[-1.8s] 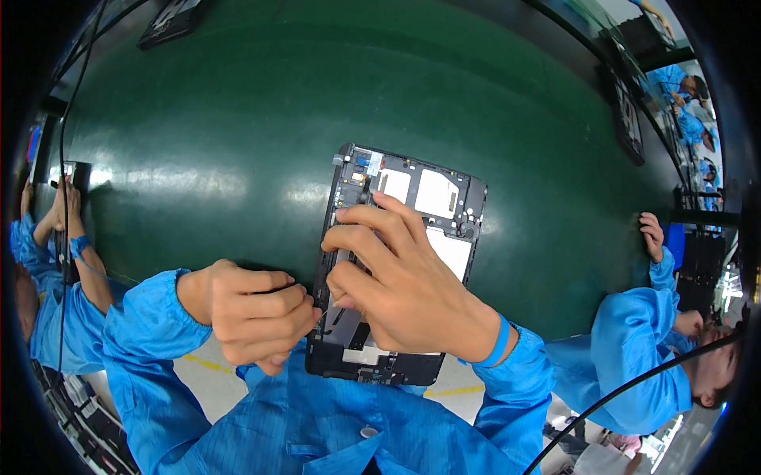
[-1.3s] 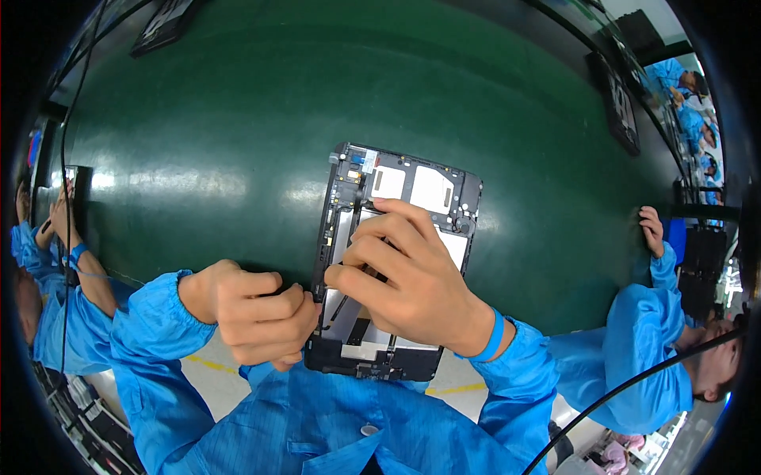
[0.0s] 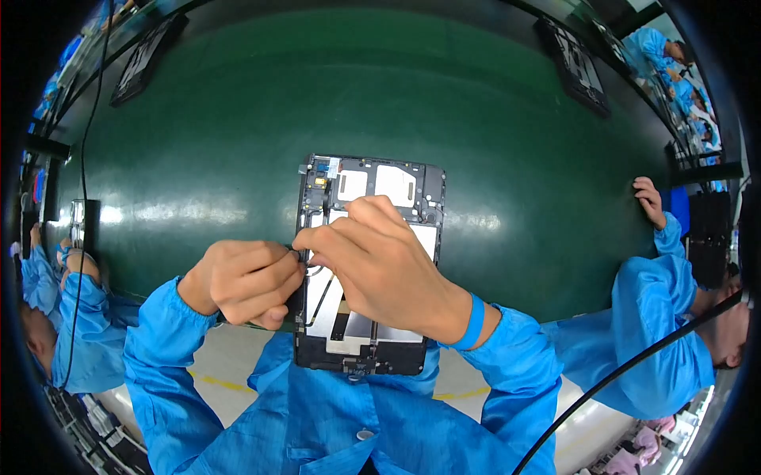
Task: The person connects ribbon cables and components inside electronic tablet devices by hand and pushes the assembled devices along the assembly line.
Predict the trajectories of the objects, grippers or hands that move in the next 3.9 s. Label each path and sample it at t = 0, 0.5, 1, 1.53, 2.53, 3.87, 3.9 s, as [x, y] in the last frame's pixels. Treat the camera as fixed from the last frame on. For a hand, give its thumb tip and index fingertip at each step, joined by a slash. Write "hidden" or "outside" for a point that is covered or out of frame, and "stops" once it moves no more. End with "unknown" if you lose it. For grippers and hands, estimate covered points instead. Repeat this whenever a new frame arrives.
left hand: [284, 301]/[293, 270] [280, 305]/[293, 268] [283, 280]/[293, 248] [293, 298]/[293, 262] [305, 271]/[302, 222] [336, 352]/[357, 293] [346, 368]/[374, 321]
right hand: [330, 262]/[308, 244] [310, 241]/[310, 229] [314, 231]/[310, 222] [321, 229]/[307, 217] [332, 202]/[315, 176] [469, 108]/[472, 91] [483, 102]/[486, 87]

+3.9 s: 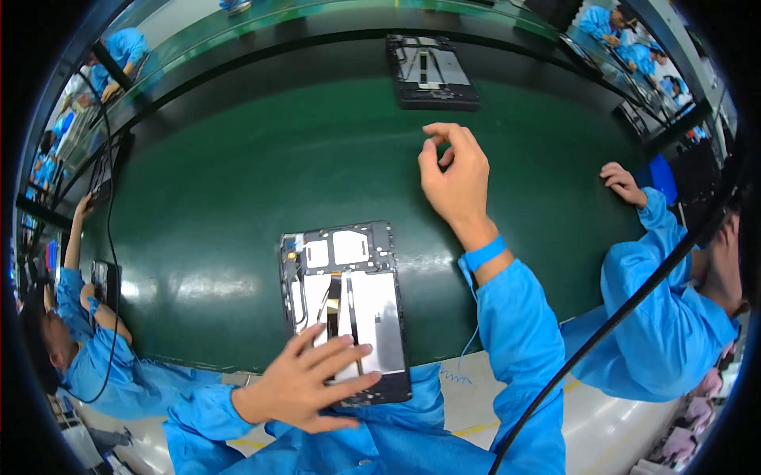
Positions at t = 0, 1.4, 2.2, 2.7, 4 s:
open black tablet with ribbon cables: [345, 312] [137, 111] stops
open black tablet with ribbon cables: [430, 71] [413, 63] [426, 43] [416, 45] [397, 209]
left hand: [344, 402]/[361, 358] [329, 129]/[334, 124] [341, 133]/[346, 132] [340, 137]/[346, 133] [375, 140]/[366, 111]
right hand: [424, 149]/[423, 135] [408, 118]/[422, 76] [433, 103]/[435, 79] [432, 105]/[442, 74] [443, 208]/[456, 218]

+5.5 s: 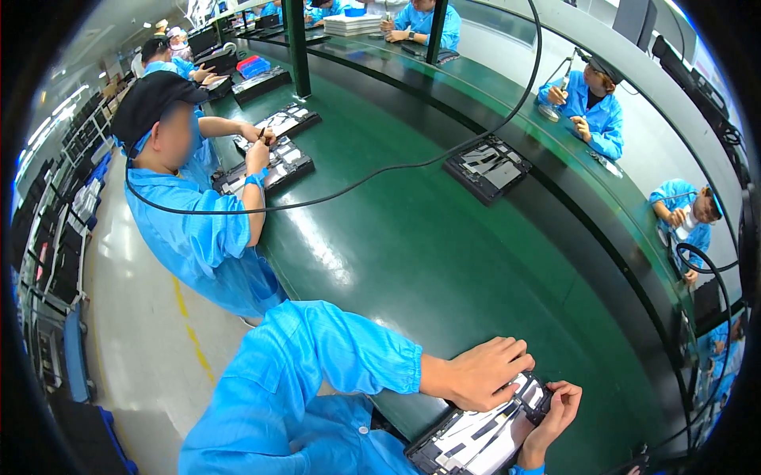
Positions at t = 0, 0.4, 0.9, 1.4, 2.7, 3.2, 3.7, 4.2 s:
open black tablet with ribbon cables: [482, 437] [481, 430] [476, 427] [475, 428] [501, 404] [503, 404] stops
left hand: [510, 389]/[525, 367] [508, 384]/[528, 366] [485, 390]/[532, 368] [488, 382]/[539, 357] [523, 373]/[556, 349] [538, 347]/[563, 324] [539, 349]/[558, 330] [520, 384]/[554, 360]
right hand: [558, 394]/[556, 394] [543, 390]/[546, 391] [510, 405]/[514, 396] [504, 407]/[505, 383] [535, 378]/[541, 362] [548, 365]/[550, 362] [545, 367]/[551, 365] [539, 381]/[546, 381]

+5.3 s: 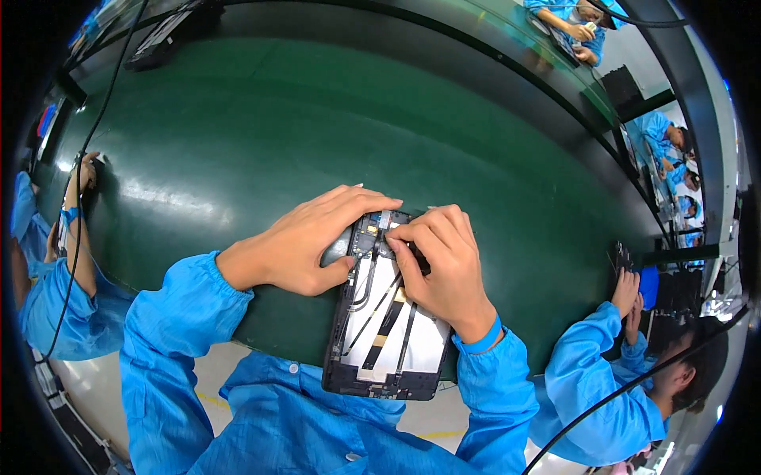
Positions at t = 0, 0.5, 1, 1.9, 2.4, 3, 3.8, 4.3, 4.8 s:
open black tablet with ribbon cables: [390, 306] [390, 306] [390, 306] [390, 306] [390, 306] [390, 304] [392, 307] [386, 302] [388, 285]
left hand: [344, 265]/[395, 205] [340, 264]/[396, 209] [338, 263]/[404, 203] [337, 264]/[410, 209] [341, 257]/[408, 199] [341, 251]/[397, 189] [333, 266]/[348, 259] [342, 285]/[342, 270] [374, 291]/[362, 262]
right hand: [396, 243]/[397, 237] [394, 244]/[395, 236] [395, 243]/[396, 234] [396, 240]/[399, 231] [404, 254]/[402, 249] [404, 274]/[404, 267] [396, 292]/[391, 284] [395, 284]/[390, 279] [405, 272]/[409, 269]

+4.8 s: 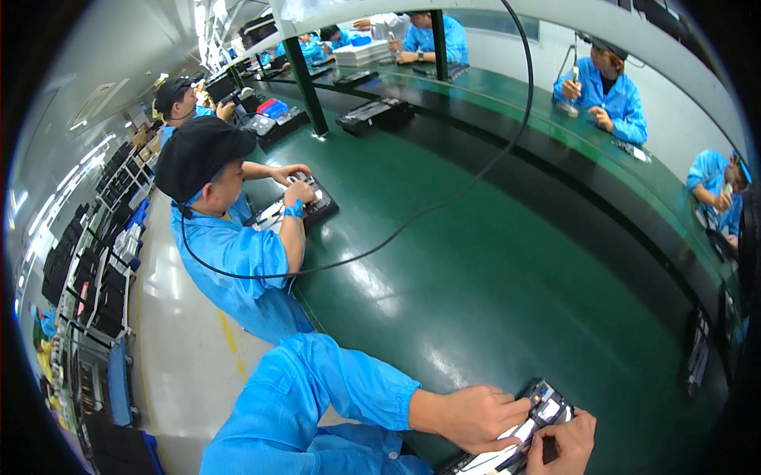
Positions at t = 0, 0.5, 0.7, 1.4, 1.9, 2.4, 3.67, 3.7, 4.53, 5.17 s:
open black tablet with ribbon cables: [517, 442] [523, 428] [537, 420] hidden hidden [515, 455] stops
left hand: [508, 442]/[513, 418] [518, 424]/[518, 415] [524, 425]/[523, 418] [532, 443]/[545, 440] [533, 452]/[568, 444] [537, 436]/[549, 431] [512, 427]/[511, 408] [510, 432]/[513, 412] [503, 441]/[530, 441] [518, 440]/[553, 428]
right hand: [540, 438]/[544, 437] [542, 437]/[547, 436] [554, 433]/[558, 433] [575, 409]/[579, 420] [581, 409]/[581, 413] [562, 426]/[569, 438] [559, 431]/[569, 448] stops

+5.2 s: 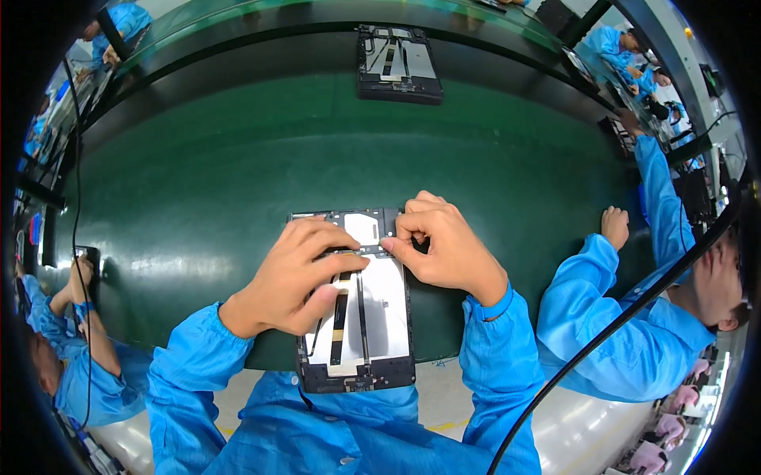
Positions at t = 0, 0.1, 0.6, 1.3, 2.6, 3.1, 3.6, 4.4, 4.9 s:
left hand: [333, 292]/[356, 254] [350, 297]/[370, 261] [363, 300]/[371, 260] [359, 293]/[369, 260] [371, 292]/[378, 261] [372, 300]/[377, 263] [376, 305]/[380, 266] [380, 304]/[382, 264] [315, 259]/[328, 242]
right hand: [387, 245]/[415, 248] [390, 246]/[416, 249] [392, 253]/[423, 252] [390, 252]/[419, 251] [358, 232]/[364, 222] [385, 248]/[363, 221] [392, 255]/[363, 201] [397, 256]/[368, 194] [391, 250]/[367, 202]

